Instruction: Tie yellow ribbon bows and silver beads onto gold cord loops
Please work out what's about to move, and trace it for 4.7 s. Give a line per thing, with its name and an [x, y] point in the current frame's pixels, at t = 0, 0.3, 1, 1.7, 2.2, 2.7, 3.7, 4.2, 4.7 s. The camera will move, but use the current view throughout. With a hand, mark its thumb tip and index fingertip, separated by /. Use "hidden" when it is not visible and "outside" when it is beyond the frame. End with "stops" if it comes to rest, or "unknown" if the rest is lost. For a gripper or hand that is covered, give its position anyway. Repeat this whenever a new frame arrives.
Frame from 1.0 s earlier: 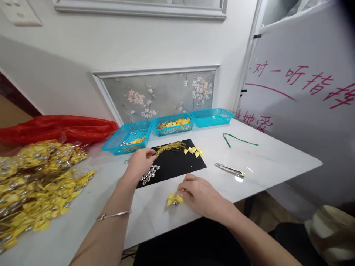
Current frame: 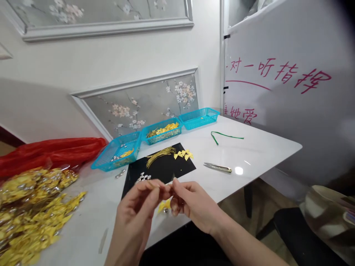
gold cord loop: [166, 185] [162, 220] [155, 250] [153, 252] outside [158, 255] [156, 260] [173, 240] [183, 226]
thin sewing needle: hidden hidden hidden hidden hidden hidden [154, 245] [166, 227] [179, 216]
left hand: [160, 183]/[158, 188] [155, 222]/[158, 233] [157, 255]/[163, 259] [154, 254]/outside [151, 261]/outside [146, 253]/[156, 248] [151, 246]/[155, 258] [153, 223]/[159, 222] [161, 206]/[166, 206]
right hand: [171, 178]/[161, 198] [159, 204]/[154, 210] [164, 234]/[143, 233] [160, 235]/[145, 234] [155, 251]/[144, 258] [164, 234]/[152, 252] [159, 243]/[152, 255] [176, 221]/[171, 237] [184, 209]/[181, 222]

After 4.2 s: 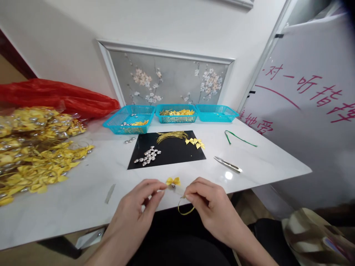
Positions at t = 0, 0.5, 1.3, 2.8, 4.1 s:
yellow ribbon bow with silver beads: [173, 183] [173, 183] [180, 195] [187, 189] [183, 198]
gold cord loop: [186, 208] [194, 199] [188, 210] [187, 205] [183, 216]
thin sewing needle: [180, 195] [191, 190] hidden hidden hidden
left hand: [166, 189]/[169, 190] [170, 178]/[173, 179] [175, 190]/[181, 189] [171, 199]/[182, 197] [177, 201]/[176, 211]
right hand: [190, 193]/[184, 204] [197, 186]/[193, 196] [199, 193]/[190, 201] [199, 197]/[183, 204] [188, 189]/[190, 199]

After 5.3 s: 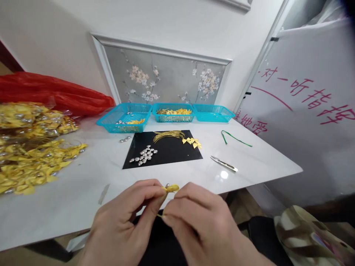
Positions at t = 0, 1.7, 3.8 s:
yellow ribbon bow with silver beads: [171, 189] [164, 193] [162, 199]
gold cord loop: [161, 215] [166, 214] [168, 220]
right hand: [173, 210]/[163, 225] [185, 194]/[174, 201] [180, 196]/[160, 204]

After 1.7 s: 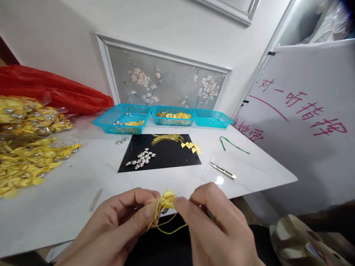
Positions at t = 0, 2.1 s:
right hand: [188, 203]/[176, 211] [182, 204]/[161, 213]

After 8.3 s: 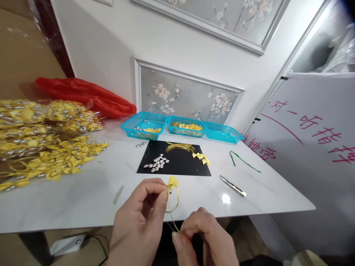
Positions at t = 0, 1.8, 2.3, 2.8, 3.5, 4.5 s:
yellow ribbon bow with silver beads: [172, 184] [171, 187] [172, 188] [176, 195] [183, 201] [187, 197]
gold cord loop: [174, 202] [175, 203] [176, 204] [178, 210] [183, 218] [186, 212]
left hand: [168, 190]/[169, 197] [165, 197]/[169, 200] [163, 197]/[170, 200] [166, 201]/[173, 208] [172, 207]/[175, 203] [174, 202]/[186, 200]

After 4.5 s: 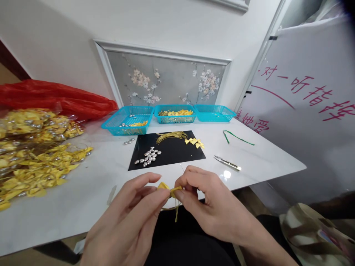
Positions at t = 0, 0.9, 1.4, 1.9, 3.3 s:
yellow ribbon bow with silver beads: [170, 191] [171, 193] [157, 182] [157, 187] [161, 196]
gold cord loop: [170, 207] [169, 211] [160, 195] [157, 204] [162, 212]
left hand: [157, 199]/[170, 194] [166, 194]/[166, 200] [157, 184]/[151, 188] [153, 192]/[149, 199] [154, 196]/[151, 201]
right hand: [179, 193]/[185, 206] [176, 192]/[179, 204] [215, 189]/[193, 174] unknown

